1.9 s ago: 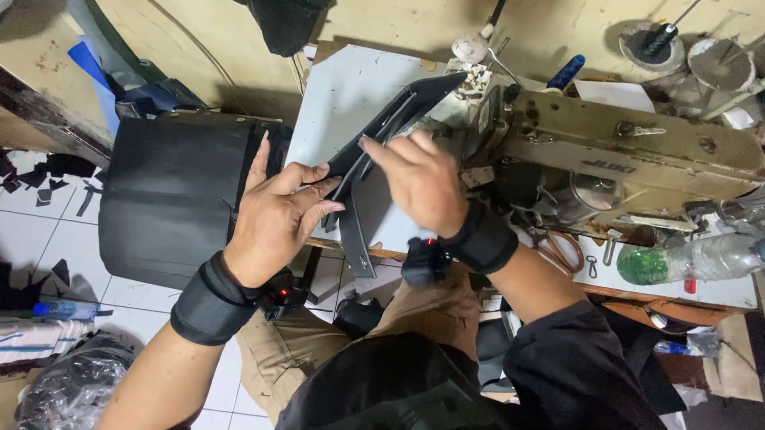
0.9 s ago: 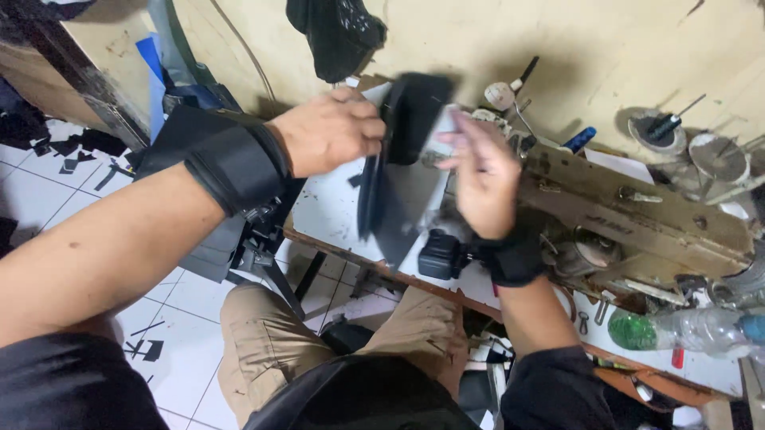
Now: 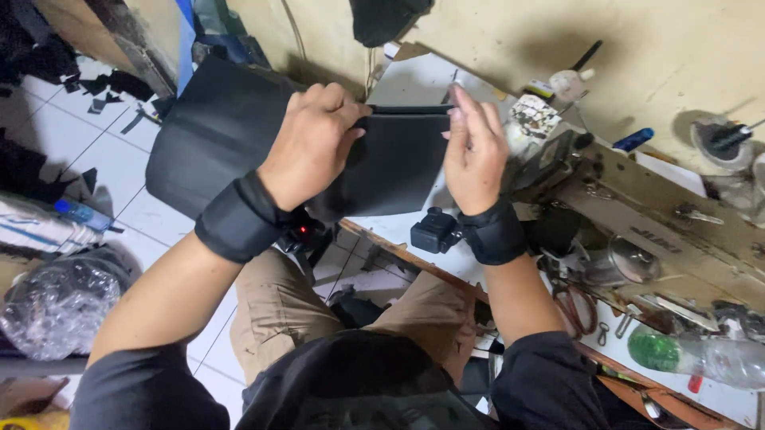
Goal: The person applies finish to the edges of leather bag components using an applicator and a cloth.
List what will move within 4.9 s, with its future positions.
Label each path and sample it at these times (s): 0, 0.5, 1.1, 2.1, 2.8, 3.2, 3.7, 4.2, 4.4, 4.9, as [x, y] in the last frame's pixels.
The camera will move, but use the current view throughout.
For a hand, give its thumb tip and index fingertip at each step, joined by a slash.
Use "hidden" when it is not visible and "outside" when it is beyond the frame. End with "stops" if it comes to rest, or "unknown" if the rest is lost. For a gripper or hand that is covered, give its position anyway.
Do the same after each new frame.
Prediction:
black leather organizer: [388, 155] [387, 162] [396, 159] [386, 156] [375, 151] [372, 152] [374, 161] [368, 160] [384, 155] [375, 151]
small flat pinkish applicator: [454, 91] [452, 103] [458, 102] [416, 121] [371, 136] [375, 134] [391, 127] [359, 145] [399, 123] [391, 110]
left hand: [360, 137]/[369, 120] [349, 152]/[367, 126] [356, 162]/[367, 124] [349, 164]/[347, 152] [345, 186]/[351, 166] [342, 189]/[351, 171] [345, 189]/[354, 160] [348, 198]/[357, 167] [364, 171]/[374, 147] [357, 168]/[363, 140]
right hand: [456, 113]/[451, 86] [453, 118]/[459, 87] [458, 119]/[461, 92] [420, 134]/[416, 121] [375, 159]/[362, 136] [390, 149]/[379, 131] [400, 148]/[385, 129] [371, 163]/[357, 143] [399, 144]/[390, 128] [395, 126]/[387, 109]

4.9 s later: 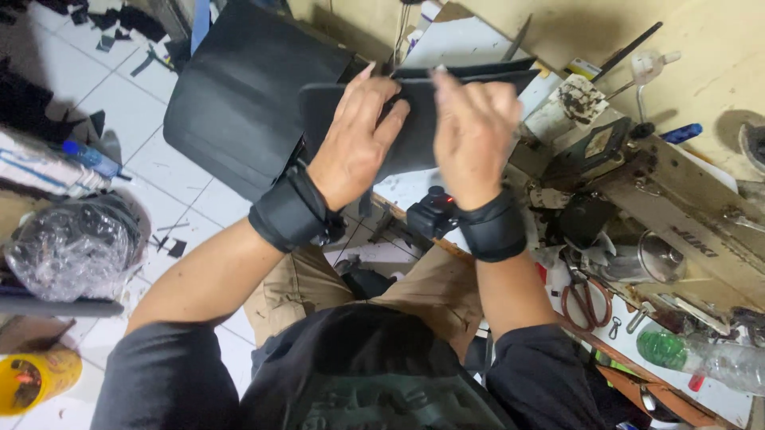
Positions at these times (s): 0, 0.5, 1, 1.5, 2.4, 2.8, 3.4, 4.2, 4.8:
black leather organizer: [416, 119] [414, 110] [417, 117] [421, 118] [437, 125] [446, 122] [447, 121] [441, 122] [438, 122]
small flat pinkish applicator: [440, 73] [400, 83] [420, 85] [429, 88] [460, 90] [538, 78] [530, 83] [487, 92] [472, 95]
left hand: [394, 137]/[405, 106] [388, 151]/[401, 113] [391, 159]/[408, 118] [385, 162]/[404, 120] [382, 163]/[402, 122] [380, 166]/[403, 128] [382, 171]/[402, 133] [384, 176]/[402, 139] [385, 179]/[404, 141]
right hand: [442, 92]/[435, 72] [415, 108]/[400, 83] [437, 104]/[425, 80] [438, 119]/[418, 91] [475, 118]/[468, 90] [528, 107]/[515, 79] [519, 113]/[510, 85] [485, 119]/[485, 91] [474, 120]/[473, 94]

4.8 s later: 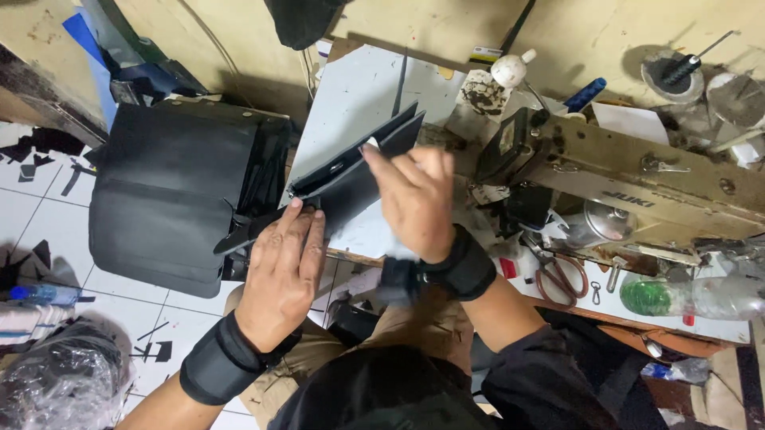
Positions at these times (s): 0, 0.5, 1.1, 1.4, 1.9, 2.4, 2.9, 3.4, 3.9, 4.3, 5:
black leather organizer: [347, 182] [352, 178] [361, 181] [368, 183] [356, 190] [367, 192] [372, 192] [372, 193] [368, 195] [372, 191] [351, 199]
small flat pinkish applicator: [371, 145] [419, 113] [458, 128] [445, 119] [402, 127] [465, 141] [431, 144] [420, 153] [401, 162] [441, 128] [381, 168]
left hand: [315, 251]/[319, 213] [314, 258]/[320, 220] [314, 266]/[324, 226] [319, 267]/[331, 228] [329, 259]/[327, 219] [323, 270]/[334, 225] [331, 268]/[338, 227] [328, 269]/[339, 228] [333, 269]/[339, 233] [331, 272]/[338, 235] [330, 270]/[331, 232]
right hand: [382, 166]/[372, 144] [421, 133]/[412, 115] [445, 139]/[442, 126] [444, 143]/[436, 113] [409, 166]/[396, 139] [467, 175]/[454, 134] [432, 181]/[416, 156] [425, 179]/[412, 160] [421, 179]/[408, 156] [433, 164]/[425, 141] [396, 181]/[388, 160]

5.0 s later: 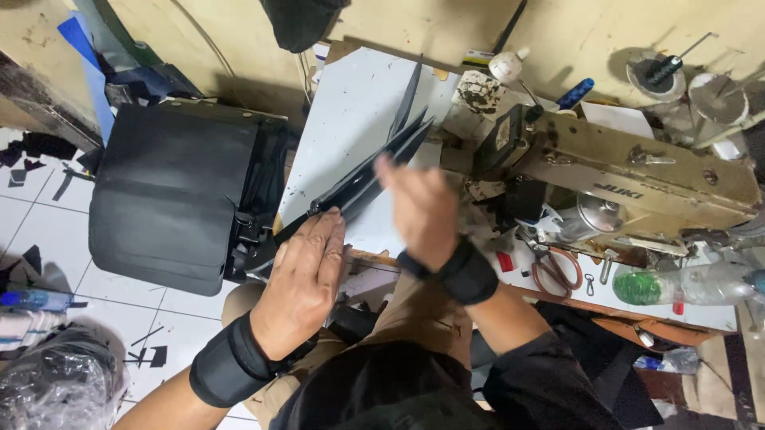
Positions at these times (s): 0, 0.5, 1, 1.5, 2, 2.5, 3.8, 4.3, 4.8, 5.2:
black leather organizer: [359, 188] [361, 180] [364, 180] [366, 174] [367, 184] [371, 177] [354, 144] [283, 166] [388, 197] [356, 161]
small flat pinkish applicator: [385, 160] [410, 138] [389, 161] [335, 196] [403, 144] [457, 110] [431, 155] stops
stained white cloth: [433, 207] [433, 207] [433, 207] [433, 207] [433, 207] [433, 207] [466, 196] [388, 196] [399, 205] [410, 168]
left hand: [339, 257]/[340, 219] [334, 262]/[336, 219] [341, 264]/[339, 222] [343, 264]/[338, 220] [333, 264]/[334, 225] [326, 259]/[326, 224] [304, 113]/[292, 110] [361, 183]/[354, 178] [349, 186]/[360, 175] [342, 195]/[346, 180]
right hand: [400, 172]/[392, 152] [406, 173]/[393, 148] [399, 190]/[383, 169] [362, 207]/[337, 191] [417, 174]/[397, 152] [467, 137]/[448, 109] [487, 191]/[476, 175] [376, 212]/[388, 171] [404, 180]/[412, 165] [383, 196]/[387, 174]

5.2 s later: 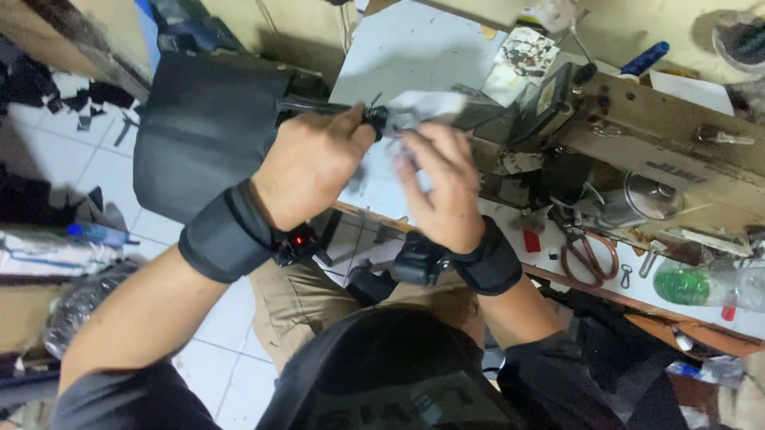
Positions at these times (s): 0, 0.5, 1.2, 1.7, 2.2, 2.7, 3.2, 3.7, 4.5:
black leather organizer: [371, 117] [400, 125] [377, 135] [406, 126] [377, 135] [375, 141] [374, 152] [382, 161] [349, 166]
stained white cloth: [418, 117] [440, 137] [470, 152] [387, 153] [389, 161] [404, 166] [453, 159] [445, 183] hidden
left hand: [354, 153]/[359, 138] [337, 163]/[351, 150] [304, 156]/[310, 147] [340, 171]/[344, 157] [339, 179]/[344, 166] [318, 198]/[327, 183] [291, 195]/[281, 190] [301, 200]/[299, 187] [321, 208]/[323, 194]
right hand: [398, 159]/[403, 136] [413, 164]/[430, 145] [465, 155]/[467, 133] [408, 167]/[393, 141] [397, 186]/[390, 146] [399, 200]/[402, 173] [453, 177]/[445, 156] [454, 193]/[457, 176] [386, 195]/[376, 177]

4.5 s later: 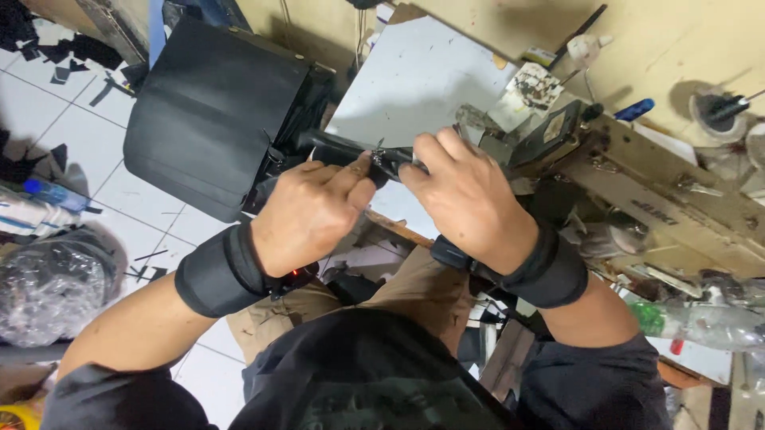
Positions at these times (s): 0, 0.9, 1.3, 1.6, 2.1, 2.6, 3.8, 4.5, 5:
black leather organizer: [385, 161] [389, 154] [395, 162] [399, 151] [389, 133] [374, 125] [391, 127] [404, 136] [372, 130]
stained white cloth: hidden [429, 146] [435, 162] [515, 175] [437, 169] [440, 170] [472, 145] [503, 108] [418, 101]
left hand: [350, 199]/[355, 186] [344, 173]/[343, 169] [342, 169]/[326, 175] [339, 153]/[314, 162] [342, 100]/[317, 104] [330, 76]/[311, 76] [368, 197]/[316, 107] [335, 83]/[326, 78] [336, 82]/[325, 79]
right hand: [420, 195]/[411, 176] [437, 180]/[430, 156] [432, 177]/[443, 149] [512, 171]/[527, 166] [446, 166]/[451, 136] [429, 158]/[442, 152] [457, 128]/[458, 137] [506, 113]/[523, 87] [446, 102]/[435, 77]

